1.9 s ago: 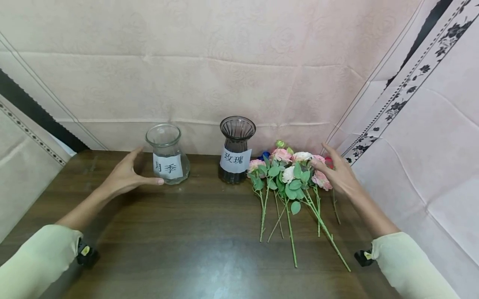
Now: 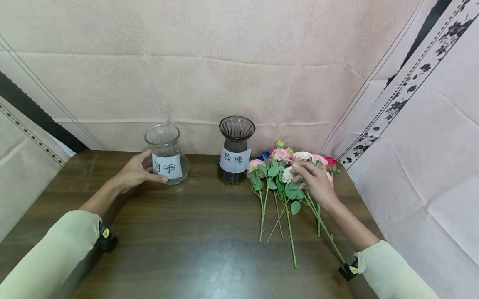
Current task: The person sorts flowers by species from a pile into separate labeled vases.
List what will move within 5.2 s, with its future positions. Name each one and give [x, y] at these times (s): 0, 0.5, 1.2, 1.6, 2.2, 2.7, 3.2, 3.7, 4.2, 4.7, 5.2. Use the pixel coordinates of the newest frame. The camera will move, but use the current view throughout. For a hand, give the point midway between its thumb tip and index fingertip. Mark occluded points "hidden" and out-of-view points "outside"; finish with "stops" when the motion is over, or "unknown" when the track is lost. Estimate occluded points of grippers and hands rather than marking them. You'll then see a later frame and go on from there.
pink and peach rose spray with bud: [266, 177] [266, 177] [266, 177] [267, 177] [268, 176] [271, 169] [273, 168] [266, 174] [271, 165] [287, 147] [293, 134]
right hand: [292, 164] [276, 179] [263, 198] [259, 202] [255, 201] [255, 194] [256, 194] [254, 199] [252, 195] [260, 169] [260, 155]

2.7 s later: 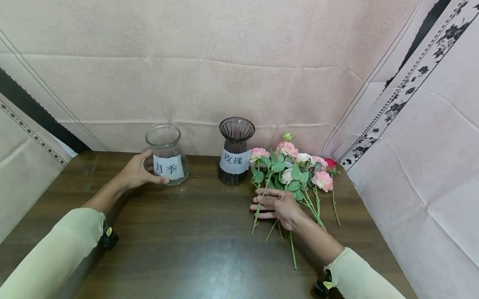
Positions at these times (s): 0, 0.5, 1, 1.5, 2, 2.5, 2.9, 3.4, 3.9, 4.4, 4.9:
pink and peach rose spray with bud: [270, 170] [272, 169] [266, 175] [271, 166] [287, 148] [293, 135] [290, 128] [280, 127] [266, 125] [248, 119] [233, 115]
right hand: [255, 195] [256, 194] [254, 199] [252, 196] [260, 170] [260, 156] [252, 144] [239, 136] [223, 131] [205, 124] [194, 120]

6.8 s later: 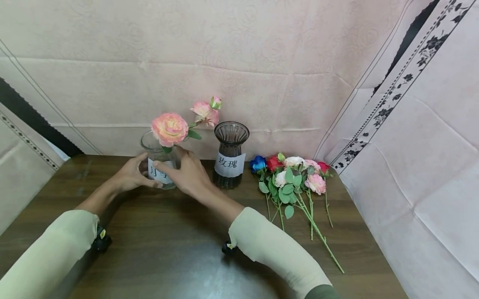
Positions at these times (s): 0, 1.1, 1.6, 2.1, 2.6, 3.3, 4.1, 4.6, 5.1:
cream white rose spray with bud: [295, 193] [295, 193] [295, 193] [295, 193] [295, 193] [295, 193] [295, 193] [290, 189] [287, 186]
right hand: [162, 150] [206, 185] [229, 186] [251, 186] [276, 180] [298, 183] [304, 210] [300, 216] [292, 209]

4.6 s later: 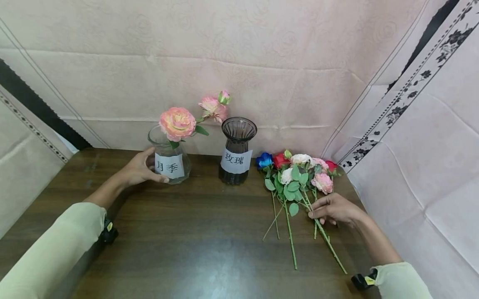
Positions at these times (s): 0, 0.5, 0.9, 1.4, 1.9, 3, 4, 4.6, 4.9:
cream white rose spray with bud: [301, 190] [298, 186] [297, 183] [295, 174] [297, 164] [294, 155] [284, 149] [274, 135] [263, 128]
right hand: [307, 215] [299, 208] [292, 205] [284, 190] [282, 175] [266, 151] [250, 146] [231, 132] [224, 125]

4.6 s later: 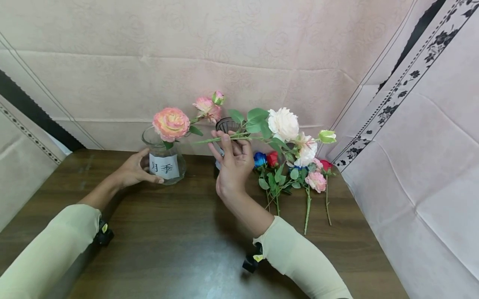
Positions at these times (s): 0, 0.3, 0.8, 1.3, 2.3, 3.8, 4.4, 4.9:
cream white rose spray with bud: [267, 135] [256, 128] [235, 120] [219, 119] [198, 117] [183, 126] stops
right hand: [225, 132] [217, 126] [203, 123] [189, 125] [179, 131] [204, 180] [215, 179] [227, 188]

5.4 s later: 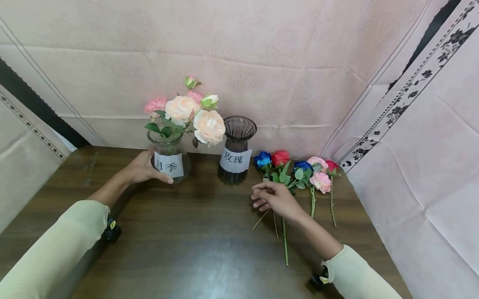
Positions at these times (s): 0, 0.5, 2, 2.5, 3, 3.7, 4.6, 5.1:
light pink rose spray with bud: [317, 188] [317, 188] [317, 188] [317, 188] [315, 186] [316, 182] [324, 165] [326, 161]
right hand: [252, 191] [270, 189] [318, 200] [313, 202] [309, 199] [306, 192] [306, 174] [305, 168]

